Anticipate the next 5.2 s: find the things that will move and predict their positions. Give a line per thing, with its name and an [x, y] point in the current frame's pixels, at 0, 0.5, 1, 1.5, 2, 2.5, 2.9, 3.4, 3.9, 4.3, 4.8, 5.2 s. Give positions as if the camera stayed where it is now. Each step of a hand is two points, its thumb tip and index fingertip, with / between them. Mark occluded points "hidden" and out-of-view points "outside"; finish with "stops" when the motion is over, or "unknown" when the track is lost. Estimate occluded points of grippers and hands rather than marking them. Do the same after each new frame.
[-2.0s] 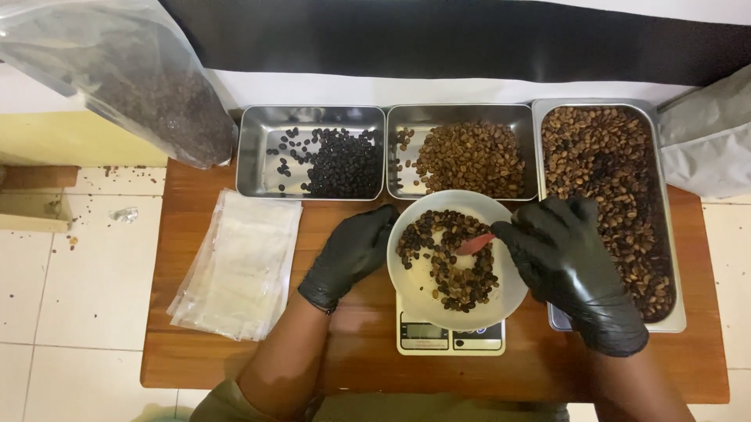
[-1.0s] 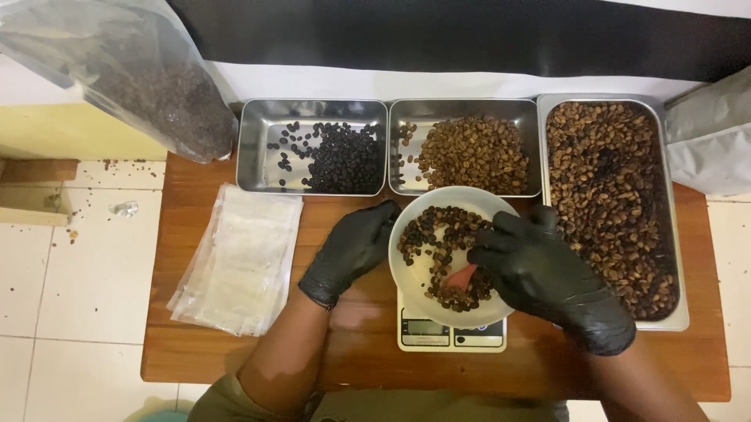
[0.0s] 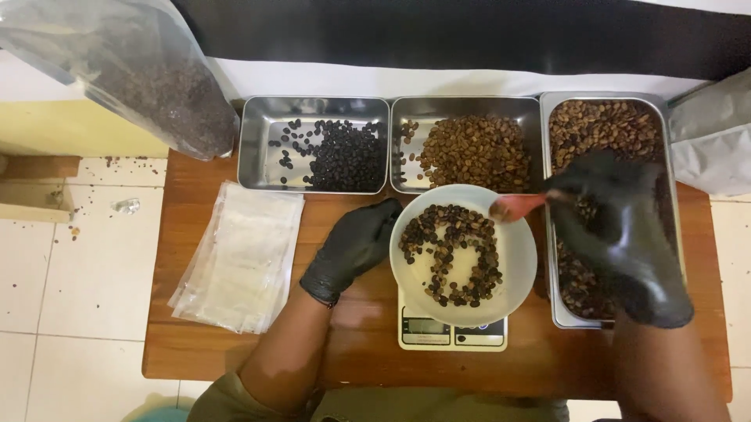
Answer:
small red spoon: [520, 205] [510, 183] [477, 251] [467, 259] [459, 258] [464, 238] [443, 250] [437, 263] [441, 270] [455, 264] [459, 259] [450, 269]
right hand: [546, 205]/[540, 195] [551, 191]/[536, 183] [499, 239]/[494, 236] [484, 255]/[493, 248] [480, 253]/[485, 252] [498, 253]/[495, 233] [480, 251]/[474, 242] [469, 266]/[452, 249] [466, 272]/[453, 248] [480, 269]/[462, 250] [483, 265]/[482, 243] [477, 272]/[472, 256]

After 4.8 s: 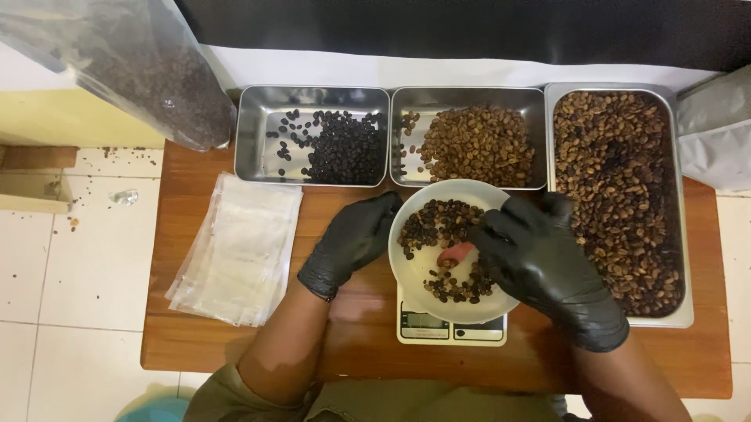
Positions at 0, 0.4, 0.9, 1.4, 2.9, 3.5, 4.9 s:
small red spoon: [459, 252] [449, 262] [460, 261] [521, 213] [487, 255] [482, 251] [494, 258]
right hand: [483, 258]/[482, 236] [477, 265]/[471, 249] [482, 256]/[477, 247] [553, 201]/[549, 207] [517, 242]/[485, 229] [508, 237]/[489, 230] [533, 243]/[495, 244]

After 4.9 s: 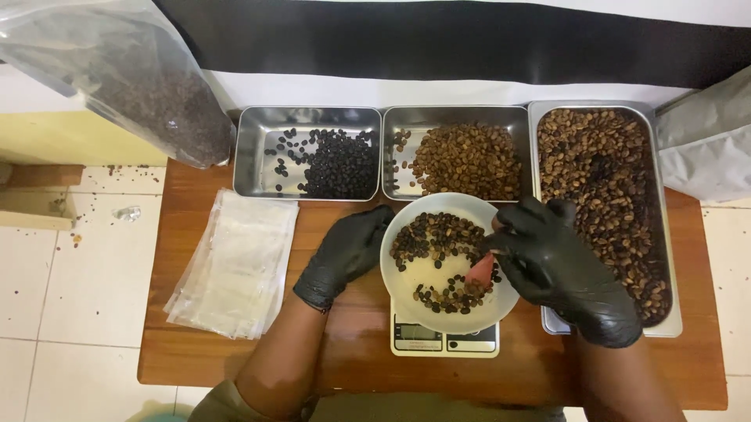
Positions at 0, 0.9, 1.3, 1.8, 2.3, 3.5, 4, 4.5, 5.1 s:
small red spoon: [482, 270] [523, 153] [481, 231] [459, 217] [432, 229] [422, 231] [426, 239] stops
right hand: [519, 255]/[482, 256] [574, 152]/[557, 155] [516, 227]/[512, 221] [497, 225]/[483, 218] [462, 227]/[459, 217] [457, 227]/[445, 232] [463, 228]/[462, 234] [450, 253]/[445, 234] [453, 247]/[450, 235]

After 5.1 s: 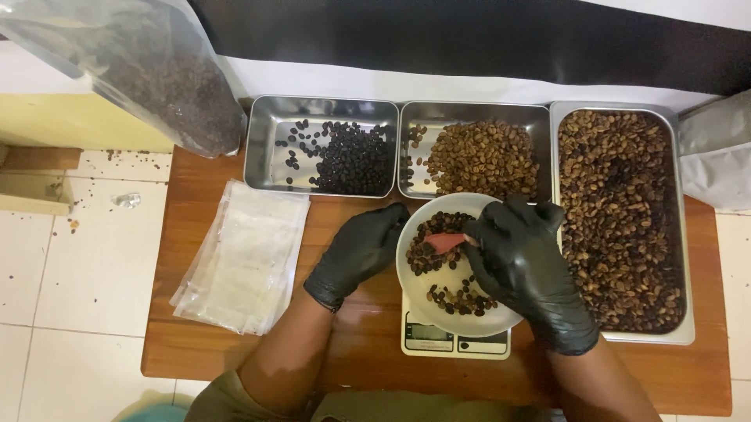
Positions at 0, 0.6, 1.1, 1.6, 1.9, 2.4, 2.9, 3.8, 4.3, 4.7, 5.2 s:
small red spoon: [447, 241] [442, 248] [440, 255] [445, 254] [449, 251] [473, 204] [428, 165] [453, 219] [446, 233] [446, 232] [438, 241]
right hand: [469, 248]/[467, 236] [479, 253]/[448, 227] [470, 269]/[441, 233] [461, 265]/[460, 233] [469, 250]/[472, 243] [501, 194]/[501, 208] [459, 148]/[455, 163] [504, 208]/[485, 206] [498, 228]/[460, 213] [494, 225]/[466, 213] [485, 225]/[453, 220]

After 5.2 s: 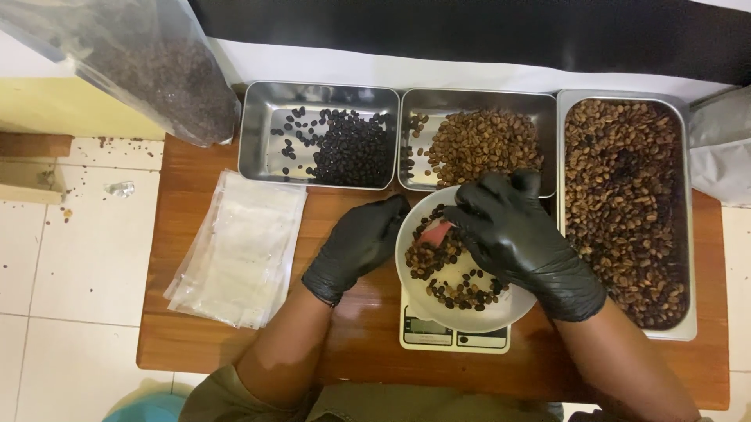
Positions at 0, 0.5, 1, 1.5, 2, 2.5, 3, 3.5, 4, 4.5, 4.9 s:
small red spoon: [438, 233] [442, 232] [439, 243] [438, 258] [450, 255] [465, 268] [425, 153] [454, 251] [457, 245] [469, 285] [473, 294]
left hand: [410, 221]/[412, 207] [406, 217]/[413, 209] [407, 218]/[411, 215] [407, 218]/[410, 217] [407, 220]/[409, 217] [404, 221]/[403, 227] [402, 221]/[402, 227] [404, 219]/[405, 226] [407, 219]/[410, 222] [401, 222]/[404, 227] [404, 221]/[404, 226]
right hand: [487, 217]/[453, 212] [478, 228]/[453, 205] [474, 234]/[453, 221] [473, 243]/[439, 240] [483, 244]/[448, 226] [494, 260]/[484, 254] [452, 149]/[451, 152] [458, 231]/[474, 227] [502, 256]/[493, 249] [501, 278]/[492, 279] [502, 281]/[501, 290]

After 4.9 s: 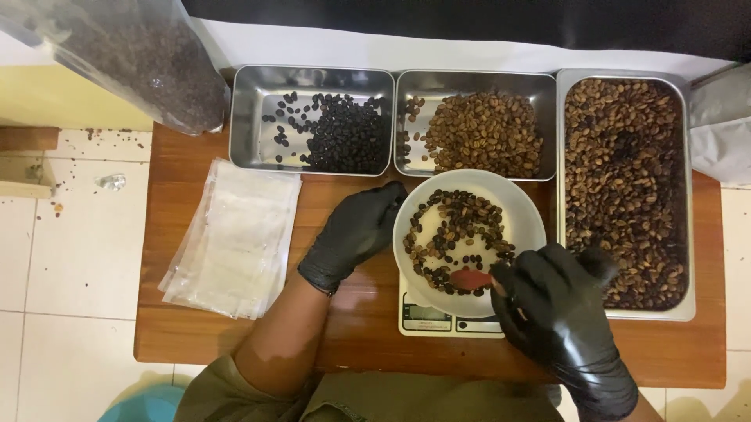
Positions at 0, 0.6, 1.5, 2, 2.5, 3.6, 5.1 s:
small red spoon: [473, 280] [473, 276] [443, 267] [443, 262] [416, 149] [461, 261] [462, 204]
right hand: [503, 266]/[501, 275] [502, 271]/[511, 284] [470, 275]/[470, 278] [465, 269]/[482, 285] [442, 159]/[459, 182] [490, 236]/[488, 251] [490, 212]/[485, 202]

